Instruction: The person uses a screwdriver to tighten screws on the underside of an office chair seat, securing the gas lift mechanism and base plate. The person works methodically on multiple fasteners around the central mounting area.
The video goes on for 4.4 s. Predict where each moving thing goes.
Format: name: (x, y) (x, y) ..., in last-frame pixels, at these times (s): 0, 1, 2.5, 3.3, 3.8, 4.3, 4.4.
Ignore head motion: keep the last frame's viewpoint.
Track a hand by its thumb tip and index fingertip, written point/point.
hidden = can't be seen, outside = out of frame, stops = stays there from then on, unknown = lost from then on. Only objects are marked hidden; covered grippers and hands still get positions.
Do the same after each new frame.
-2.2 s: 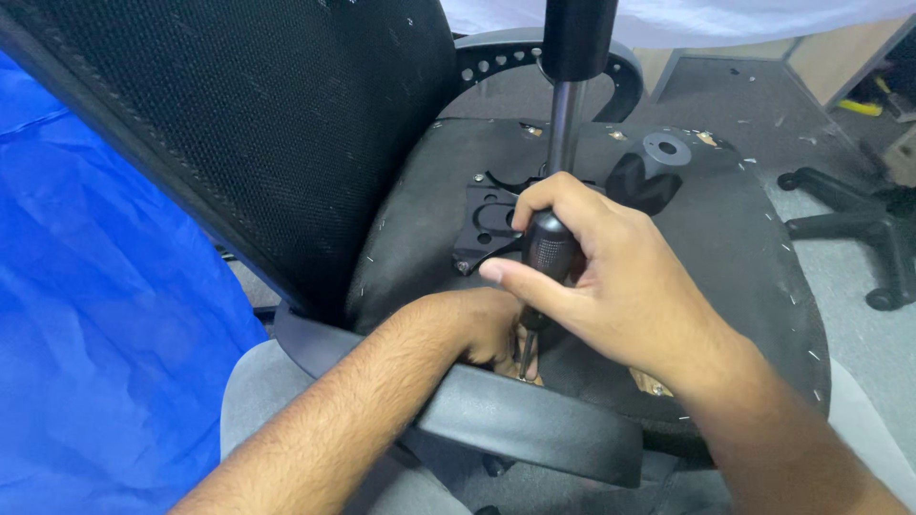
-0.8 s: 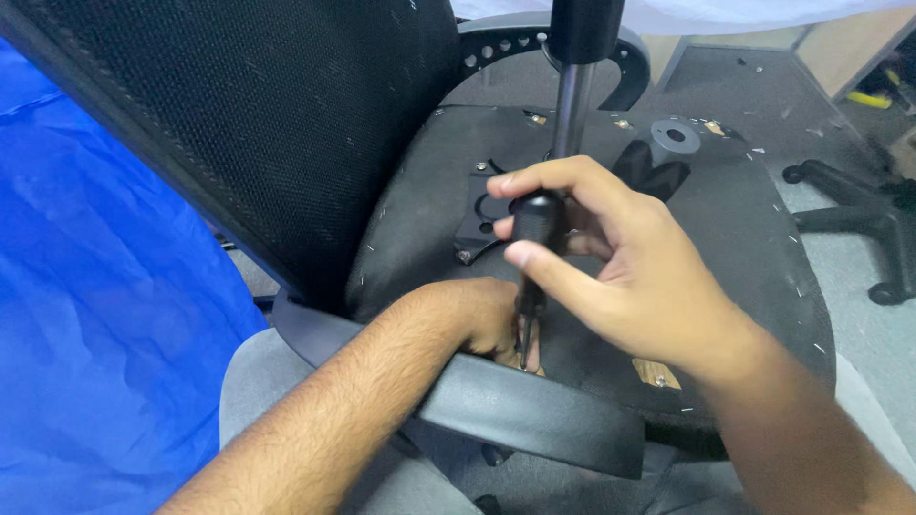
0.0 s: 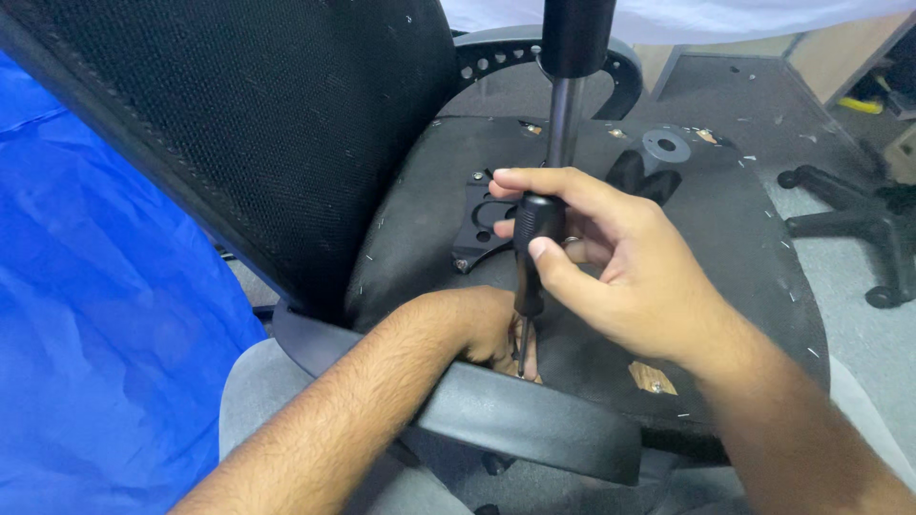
black-handled screwdriver: (532, 269) (592, 256) (698, 226) (749, 207) (768, 209) (758, 201) (758, 188)
black mesh-back office chair with upturned seat: (552, 233) (552, 233) (538, 212) (514, 218) (506, 213) stops
left hand: (495, 364)/(518, 356) (522, 377)/(520, 341) (389, 262)/(356, 281) (450, 239)/(420, 224) (657, 417)/(678, 304) (610, 424)/(650, 327) (591, 433)/(639, 340)
right hand: (537, 255)/(508, 191) (554, 219)/(569, 185) (676, 172)/(695, 163) (733, 153)/(805, 76) (751, 148)/(798, 103) (733, 151)/(803, 64) (735, 139)/(785, 58)

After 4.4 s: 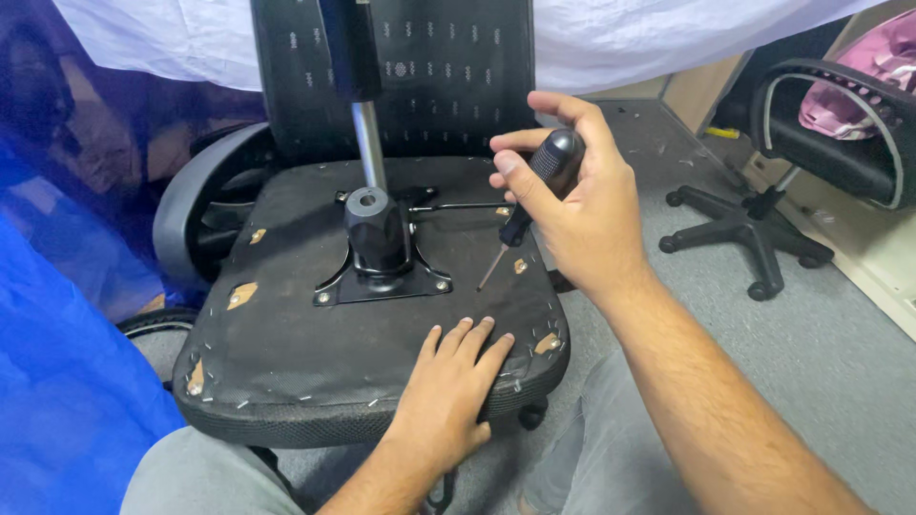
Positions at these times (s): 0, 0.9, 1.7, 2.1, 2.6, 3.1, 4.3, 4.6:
black-handled screwdriver: (535, 193) (529, 173) (495, 226) (520, 225) (518, 184) (523, 171) stops
black mesh-back office chair with upturned seat: (379, 240) (386, 240) (394, 248) (397, 233) (389, 240) (389, 232) stops
left hand: (480, 427)/(508, 335) (252, 428)/(324, 376) (474, 359)/(442, 383) (458, 361)/(422, 381) (484, 384)/(448, 408) (485, 389)/(435, 427) (483, 270)/(481, 250) (483, 267)/(480, 246)
right hand: (506, 158)/(533, 101) (502, 133)/(532, 109) (466, 229)/(477, 209) (482, 203)/(498, 184) (509, 115)/(527, 116) (511, 118)/(532, 116) stops

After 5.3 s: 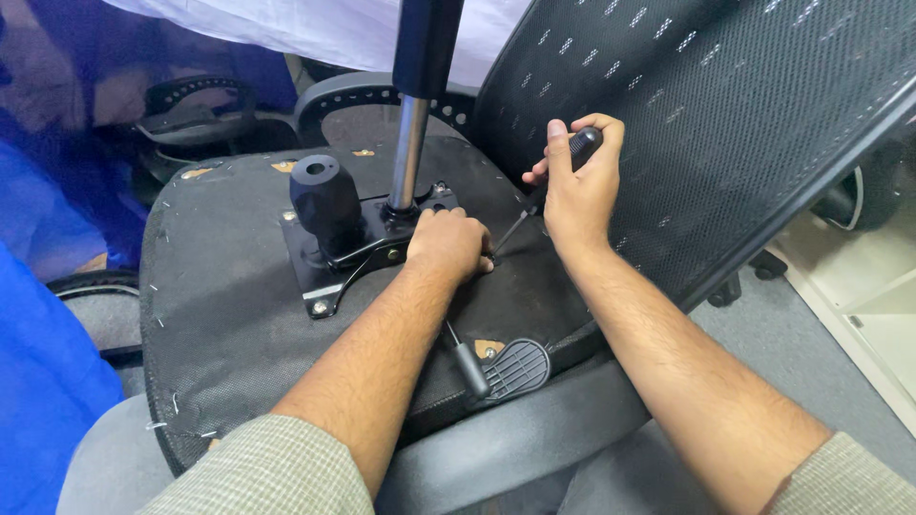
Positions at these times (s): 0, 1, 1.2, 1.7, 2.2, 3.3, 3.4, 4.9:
right hand: (554, 125)/(573, 124) (554, 124)/(579, 125) (566, 128)/(577, 117) (545, 125)/(547, 126) (568, 149)/(569, 105) (537, 149)/(559, 103) (527, 149)/(554, 104) (534, 147)/(557, 117)

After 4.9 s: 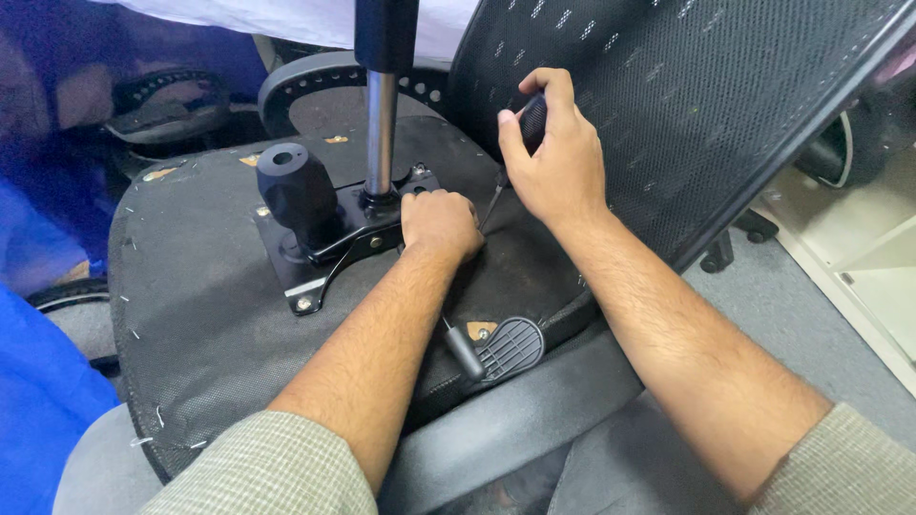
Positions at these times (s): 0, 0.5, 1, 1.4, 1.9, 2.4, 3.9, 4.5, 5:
right hand: (508, 119)/(529, 85) (524, 124)/(534, 66) (531, 118)/(547, 77) (527, 106)/(554, 89) (514, 112)/(547, 80) (515, 122)/(537, 80) (504, 115)/(543, 97) (527, 119)/(537, 72) (532, 120)/(538, 64)

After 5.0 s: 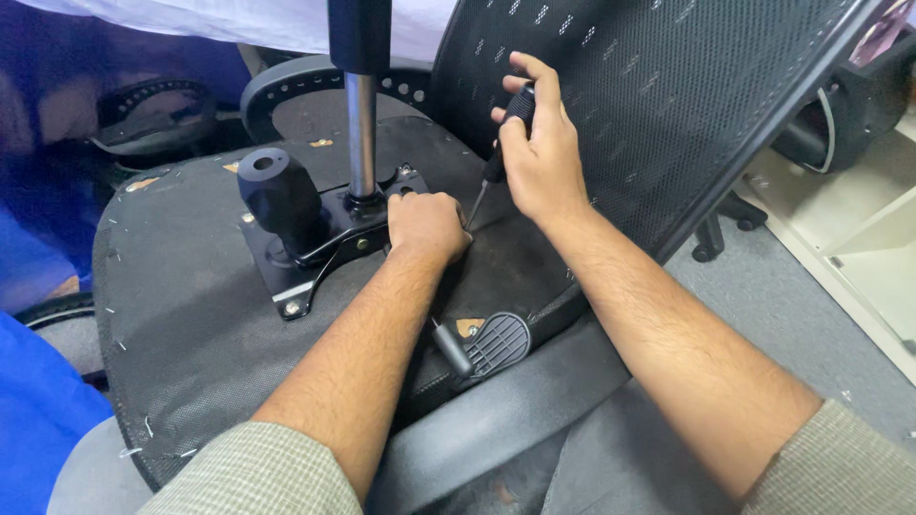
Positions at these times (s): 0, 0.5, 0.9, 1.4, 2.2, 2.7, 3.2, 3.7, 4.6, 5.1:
black-handled screwdriver: (504, 147) (498, 143) (500, 144) (504, 147) (501, 146) (497, 141) (484, 142) (488, 146) (501, 145) (505, 142)
right hand: (512, 118)/(515, 62) (495, 122)/(514, 76) (491, 115)/(524, 68) (493, 114)/(519, 80) (485, 111)/(506, 78) (498, 118)/(502, 57) (482, 125)/(490, 64) (476, 120)/(492, 64) (494, 113)/(520, 72) (515, 118)/(521, 65)

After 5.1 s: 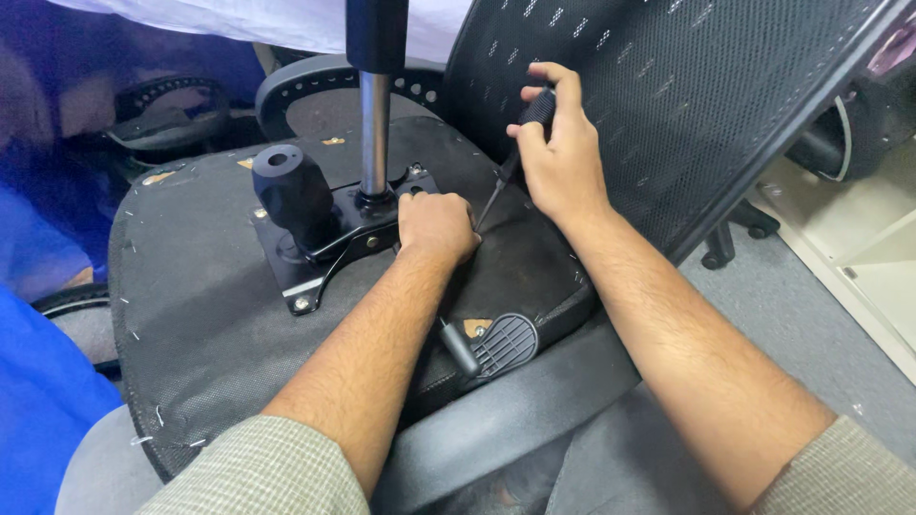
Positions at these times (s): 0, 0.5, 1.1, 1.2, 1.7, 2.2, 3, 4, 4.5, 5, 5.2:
right hand: (531, 123)/(538, 70) (501, 125)/(523, 86) (518, 114)/(536, 48) (508, 123)/(522, 55) (497, 127)/(508, 83) (503, 121)/(524, 80) (505, 121)/(530, 99) (524, 115)/(530, 82) (511, 114)/(534, 77) (506, 120)/(539, 84) (504, 126)/(525, 79)

